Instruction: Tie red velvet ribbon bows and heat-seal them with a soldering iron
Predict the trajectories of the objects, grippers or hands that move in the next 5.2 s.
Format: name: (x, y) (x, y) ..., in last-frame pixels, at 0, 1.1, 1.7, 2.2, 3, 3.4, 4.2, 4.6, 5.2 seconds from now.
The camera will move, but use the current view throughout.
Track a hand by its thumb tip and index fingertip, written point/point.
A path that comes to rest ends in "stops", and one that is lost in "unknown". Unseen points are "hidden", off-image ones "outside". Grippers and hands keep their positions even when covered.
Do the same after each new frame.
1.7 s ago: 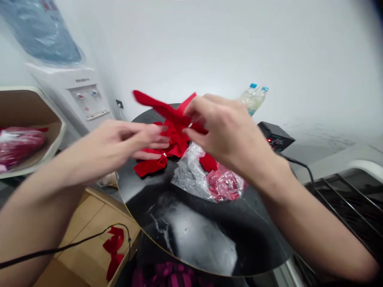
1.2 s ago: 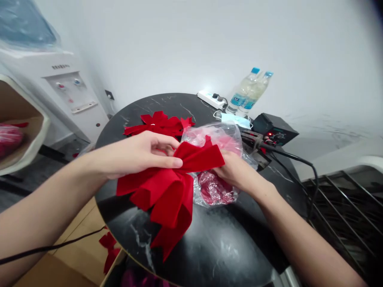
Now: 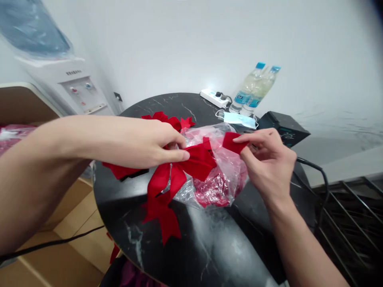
red velvet ribbon bow: (172, 165) (186, 179) (186, 179) (188, 187) (199, 183) (206, 174) (214, 172) stops
short red velvet strip: (235, 142) (205, 153) (208, 162) (258, 179) (218, 205) (227, 177) (213, 173) stops
left hand: (188, 159)/(173, 159) (204, 154)/(204, 147) (207, 160)/(207, 160) (185, 187)/(188, 184) (202, 189)/(209, 153) (207, 172)/(213, 182) (217, 180)/(206, 176) (213, 168)/(200, 171) (213, 171)/(205, 169)
right hand: (240, 144)/(236, 140) (212, 159)/(213, 156) (209, 164)/(208, 164) (261, 187)/(265, 186) (218, 203)/(222, 211) (237, 183)/(235, 185) (212, 178)/(212, 183) (217, 180)/(217, 182) (218, 177)/(219, 182)

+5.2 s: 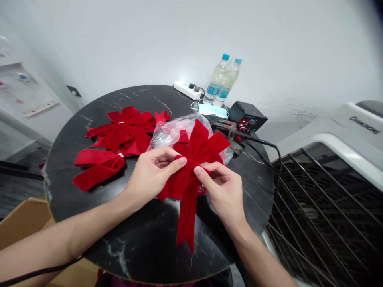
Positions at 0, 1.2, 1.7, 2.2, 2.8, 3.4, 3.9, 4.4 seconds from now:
red velvet ribbon bow: (191, 164) (193, 169) (195, 171) (190, 182) (173, 154) (183, 169) (181, 169) (178, 178)
short red velvet strip: (191, 163) (193, 169) (195, 173) (189, 177) (182, 154) (191, 169) (188, 168) hidden
left hand: (191, 163)/(183, 163) (193, 170)/(191, 167) (192, 179)/(181, 154) (192, 181)/(183, 189) (178, 150)/(169, 153) (189, 171)/(179, 173) (186, 168)/(182, 174) (187, 177)/(188, 164)
right hand: (196, 167)/(198, 172) (196, 172)/(201, 177) (198, 178)/(201, 179) (208, 197)/(191, 186) (205, 200)/(205, 185) (203, 168)/(201, 164) (200, 193)/(189, 183) (196, 181)/(184, 179)

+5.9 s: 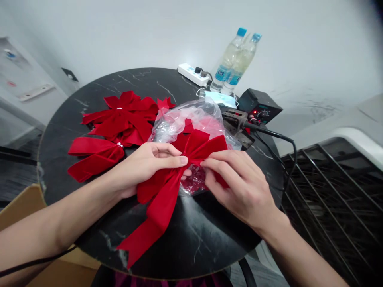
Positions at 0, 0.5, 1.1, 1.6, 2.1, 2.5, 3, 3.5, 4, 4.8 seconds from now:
red velvet ribbon bow: (188, 163) (191, 167) (183, 157) (186, 156) (188, 161) (191, 175) (188, 166) (184, 167) stops
black soldering iron: (255, 127) (255, 127) (255, 127) (255, 127) (255, 127) (255, 127) (259, 129) (306, 144) (245, 181) (233, 183)
left hand: (191, 165)/(186, 162) (195, 165)/(188, 165) (187, 157)/(180, 150) (186, 156)/(180, 143) (192, 166)/(182, 144) (195, 180)/(182, 159) (192, 165)/(192, 165) (184, 167)/(190, 163) (182, 170)/(189, 166) (184, 171)/(190, 167)
right hand: (209, 170)/(202, 166) (212, 177)/(203, 175) (189, 169)/(184, 170) (203, 251)/(206, 263) (206, 166)/(198, 163) (214, 180)/(212, 187) (248, 126)/(252, 124) (283, 145)/(278, 145) (238, 176)/(246, 170) (218, 181)/(226, 173)

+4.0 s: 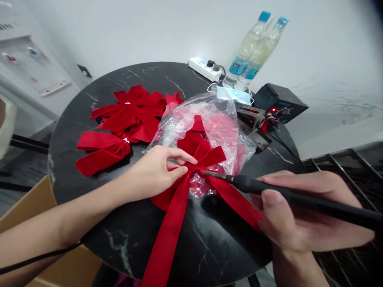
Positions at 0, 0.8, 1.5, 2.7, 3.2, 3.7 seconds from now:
black soldering iron: (269, 191) (252, 192) (253, 204) (248, 202) (371, 163) (286, 127)
right hand: (257, 184)/(270, 178) (232, 187)/(243, 179) (235, 194)/(243, 189) (224, 191)/(230, 189) (382, 167)/outside (291, 125)/(292, 126)

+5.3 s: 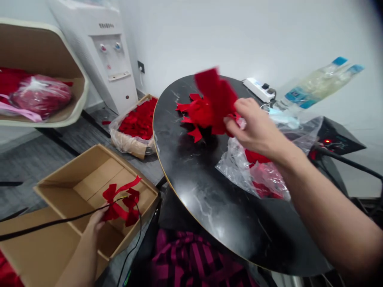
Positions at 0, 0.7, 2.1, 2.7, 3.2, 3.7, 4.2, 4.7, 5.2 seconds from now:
red velvet ribbon bow: (121, 203) (135, 212) stops
red velvet ribbon bow: (217, 102) (306, 106) (270, 170) (270, 170) (270, 170) (270, 170) (270, 170) (270, 170) (273, 177)
short red velvet strip: hidden hidden (316, 148) (310, 146) (306, 147) (310, 148) (310, 148) (303, 151) (371, 160)
left hand: (120, 198)/(121, 202) (196, 159)/(191, 150) (314, 149)/(308, 146) (308, 147)/(315, 132) (305, 157)/(308, 136) (305, 147)/(299, 145) (313, 158)/(310, 142) (307, 155)/(300, 148) (274, 173)/(275, 177)
right hand: (228, 119)/(223, 120) (315, 187)/(351, 159) (325, 153)/(342, 138) (319, 152)/(334, 144) (314, 151)/(313, 142) (319, 151)/(328, 143) (312, 154)/(316, 148) (308, 155)/(300, 152) outside/(380, 170)

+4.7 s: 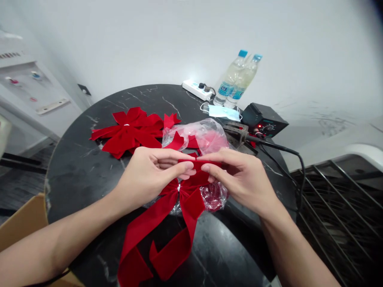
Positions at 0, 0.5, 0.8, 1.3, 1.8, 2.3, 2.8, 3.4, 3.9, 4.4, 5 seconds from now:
red velvet ribbon bow: (179, 191) (183, 198) (194, 216) (204, 196) (202, 180) (205, 185) (204, 184) (205, 185) (203, 188) (212, 187) (203, 197)
short red velvet strip: (197, 163) (248, 159) (219, 234) (222, 206) (337, 227) (206, 187) (203, 184) (205, 185) (202, 187) (212, 187) (204, 197)
left hand: (197, 169)/(195, 160) (180, 195)/(190, 195) (200, 242)/(179, 195) (212, 212)/(193, 186) (210, 189)/(196, 175) (211, 190)/(195, 191) (206, 184)/(195, 179) (205, 187)/(197, 176) (203, 187)/(197, 176) (210, 184)/(205, 184) (199, 193)/(192, 187)
right hand: (202, 166)/(198, 163) (262, 167)/(258, 167) (231, 232)/(225, 233) (240, 208)/(238, 213) (317, 238)/(315, 233) (209, 195)/(206, 194) (210, 191)/(211, 192) (209, 194)/(209, 196) (206, 197)/(208, 196) (212, 197)/(214, 203) (208, 207)/(216, 215)

